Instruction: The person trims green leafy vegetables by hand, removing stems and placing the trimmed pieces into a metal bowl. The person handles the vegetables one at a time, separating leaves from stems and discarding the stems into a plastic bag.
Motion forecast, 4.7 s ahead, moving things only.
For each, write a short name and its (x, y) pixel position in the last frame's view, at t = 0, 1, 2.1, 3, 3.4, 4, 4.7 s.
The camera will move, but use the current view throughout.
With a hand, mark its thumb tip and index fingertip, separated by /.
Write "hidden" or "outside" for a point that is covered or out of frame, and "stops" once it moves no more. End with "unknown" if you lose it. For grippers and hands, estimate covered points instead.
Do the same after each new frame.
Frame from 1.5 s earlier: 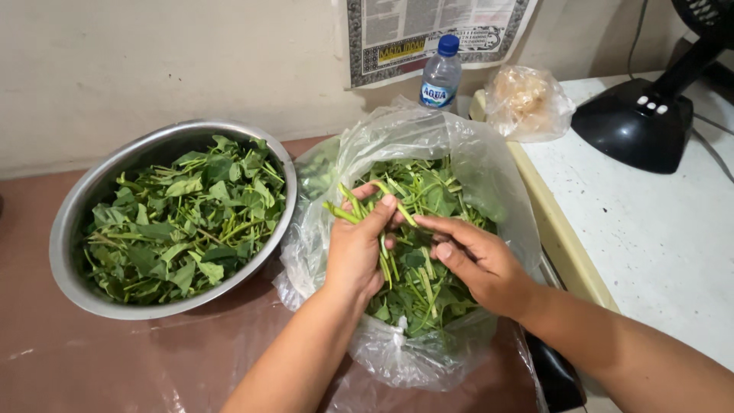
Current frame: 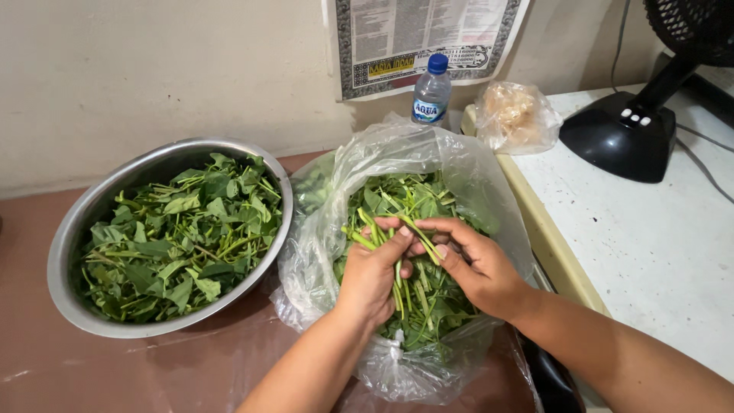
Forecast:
small dark-bladed knife: (434, 235) (445, 213) (452, 240) (466, 239) (464, 236) (465, 222) (431, 240)
bunch of green vegetable stems: (383, 241) (373, 235) (393, 253) (385, 247) (380, 245) (385, 244) (367, 240)
left hand: (404, 230)/(396, 223) (407, 241)/(399, 226) (406, 227)/(410, 212) (411, 231)/(409, 213) (404, 228)/(403, 221) (422, 245)/(415, 204) (395, 224)/(376, 200)
right hand: (438, 251)/(420, 225) (458, 228)/(442, 205) (430, 256)/(426, 247) (446, 243)/(438, 236) (439, 250)/(436, 237) (457, 237)/(451, 210) (439, 258)/(422, 228)

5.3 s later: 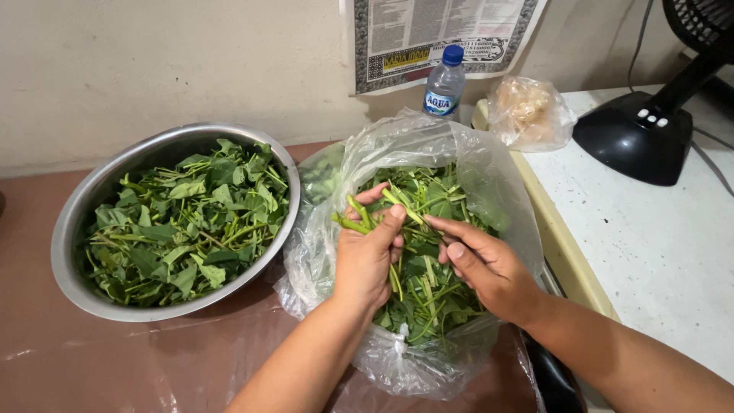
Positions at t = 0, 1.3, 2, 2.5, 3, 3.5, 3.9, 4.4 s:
small dark-bladed knife: (440, 234) (447, 230) (451, 228) (465, 222) (486, 242) (484, 220) (463, 228) (446, 230)
bunch of green vegetable stems: (370, 229) (386, 234) (397, 243) (389, 232) (423, 242) (399, 229) (385, 228) (374, 226)
left hand: (398, 211)/(382, 190) (420, 224)/(406, 214) (434, 237)/(426, 227) (419, 225)/(420, 200) (451, 267)/(440, 227) (434, 240)/(433, 234) (415, 219)/(408, 219) (396, 208)/(390, 198)
right hand: (452, 250)/(432, 222) (453, 248)/(436, 222) (457, 248)/(440, 220) (474, 233)/(452, 209) (453, 250)/(450, 242) (470, 230)/(466, 225) (458, 243)/(446, 228) (460, 247)/(432, 218)

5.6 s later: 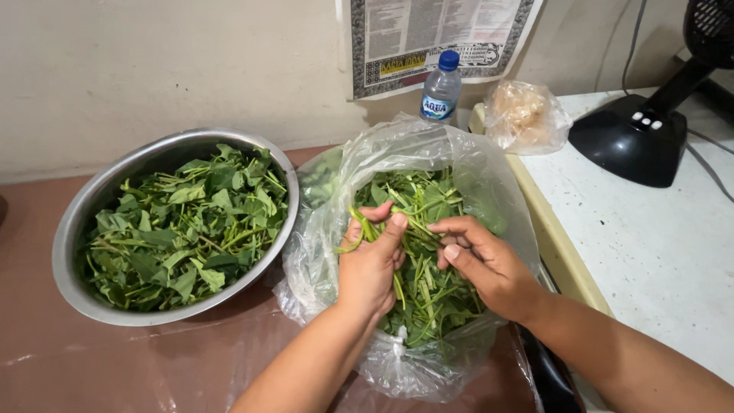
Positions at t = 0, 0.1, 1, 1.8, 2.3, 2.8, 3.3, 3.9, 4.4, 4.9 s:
small dark-bladed knife: (442, 236) (441, 236) (447, 232) (448, 223) (460, 244) (453, 249) (459, 243) (482, 231) (439, 237) (439, 237)
bunch of green vegetable stems: (370, 233) (375, 234) (392, 242) (382, 230) (427, 252) (424, 246) (423, 249) (388, 237) (370, 238) (370, 238)
left hand: (400, 220)/(390, 213) (403, 222)/(393, 214) (421, 235)/(414, 227) (416, 234)/(409, 214) (439, 263)/(422, 242) (431, 263)/(416, 238) (444, 275)/(423, 246) (419, 228)/(413, 220) (395, 214)/(388, 193) (395, 217)/(388, 198)
right hand: (450, 252)/(432, 230) (449, 251)/(433, 230) (450, 248)/(434, 227) (462, 233)/(440, 212) (438, 263)/(435, 235) (433, 268)/(436, 230) (434, 262)/(438, 252) (451, 242)/(457, 230) (451, 251)/(428, 224) (449, 252)/(428, 225)

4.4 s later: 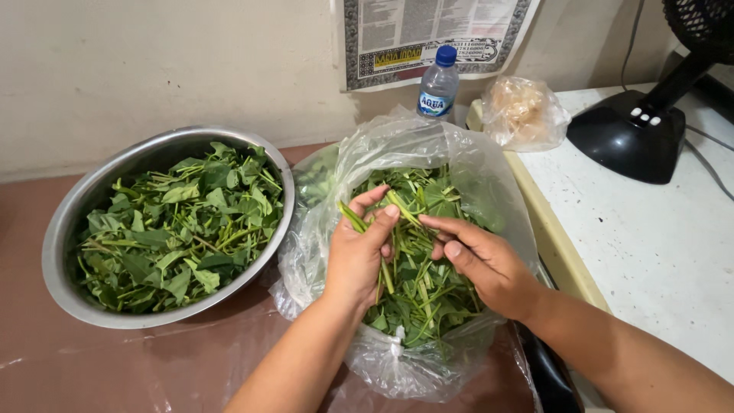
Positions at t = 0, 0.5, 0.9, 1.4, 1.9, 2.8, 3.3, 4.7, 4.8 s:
small dark-bladed knife: (437, 233) (436, 233) (439, 233) (445, 230) (453, 224) (493, 221) (453, 230) (432, 233) (432, 233)
bunch of green vegetable stems: (367, 234) (367, 234) (375, 237) (389, 246) (393, 233) (442, 203) (384, 233) (372, 232) (373, 234)
left hand: (392, 210)/(385, 189) (392, 212)/(385, 194) (403, 220)/(395, 202) (420, 231)/(414, 217) (417, 237)/(398, 209) (417, 228)/(399, 221) (401, 213)/(393, 200) (390, 210)/(380, 203) (391, 210)/(380, 203)
right hand: (449, 247)/(425, 220) (447, 249)/(425, 221) (444, 246)/(427, 219) (445, 242)/(427, 217) (464, 234)/(441, 207) (470, 224)/(475, 209) (450, 248)/(435, 227) (439, 251)/(420, 222) (438, 251)/(419, 223)

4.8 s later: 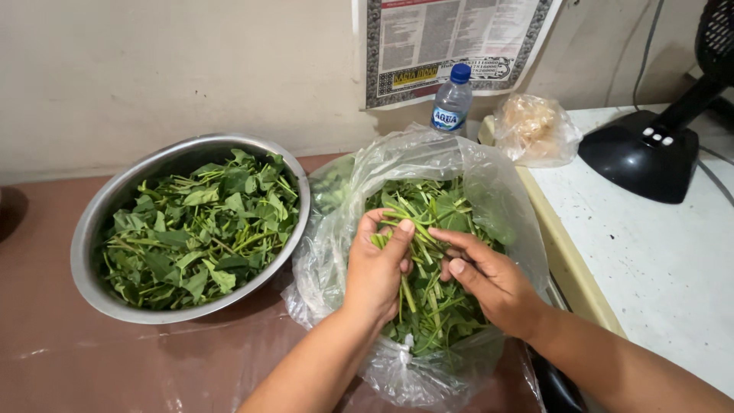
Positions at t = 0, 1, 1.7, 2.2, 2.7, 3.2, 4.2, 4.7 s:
small dark-bladed knife: (447, 247) (453, 244) (452, 239) (457, 238) (466, 242) (460, 276) (470, 238) (445, 246)
bunch of green vegetable stems: (390, 245) (397, 252) (400, 253) (406, 256) (409, 259) (394, 259) (396, 251) (382, 242)
left hand: (408, 222)/(397, 216) (416, 230)/(405, 222) (422, 235)/(411, 228) (431, 241)/(425, 234) (438, 253)/(434, 240) (390, 215)/(396, 213) (423, 233)/(422, 218) (400, 218)/(387, 200)
right hand: (454, 265)/(435, 236) (455, 262)/(438, 231) (455, 263)/(442, 230) (458, 259)/(445, 231) (463, 255)/(453, 237) (440, 296)/(431, 265) (477, 249)/(455, 220) (458, 265)/(435, 234)

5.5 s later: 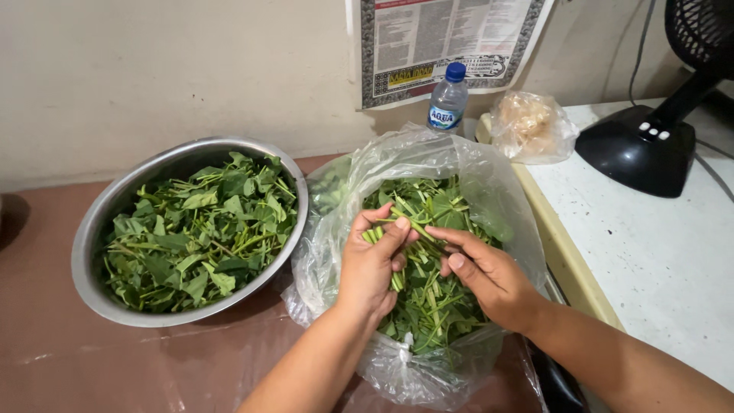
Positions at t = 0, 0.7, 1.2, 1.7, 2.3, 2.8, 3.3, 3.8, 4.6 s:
small dark-bladed knife: (442, 243) (445, 239) (448, 235) (457, 225) (445, 270) (479, 240) (495, 225) (487, 230) (444, 249)
bunch of green vegetable stems: (382, 247) (394, 254) (399, 257) (388, 243) (408, 264) (415, 247) (441, 228) (427, 245) (387, 246)
left hand: (400, 222)/(391, 209) (415, 232)/(411, 221) (424, 240)/(420, 229) (419, 242)/(415, 223) (401, 222)/(404, 201) (401, 220)/(412, 204) (397, 218)/(391, 217) (442, 259)/(443, 234) (391, 216)/(384, 194)
right hand: (453, 261)/(432, 232) (454, 256)/(436, 229) (453, 254)/(436, 230) (467, 238)/(448, 217) (425, 294)/(433, 268) (453, 250)/(449, 239) (472, 230)/(463, 222) (463, 242)/(461, 213) (449, 266)/(429, 237)

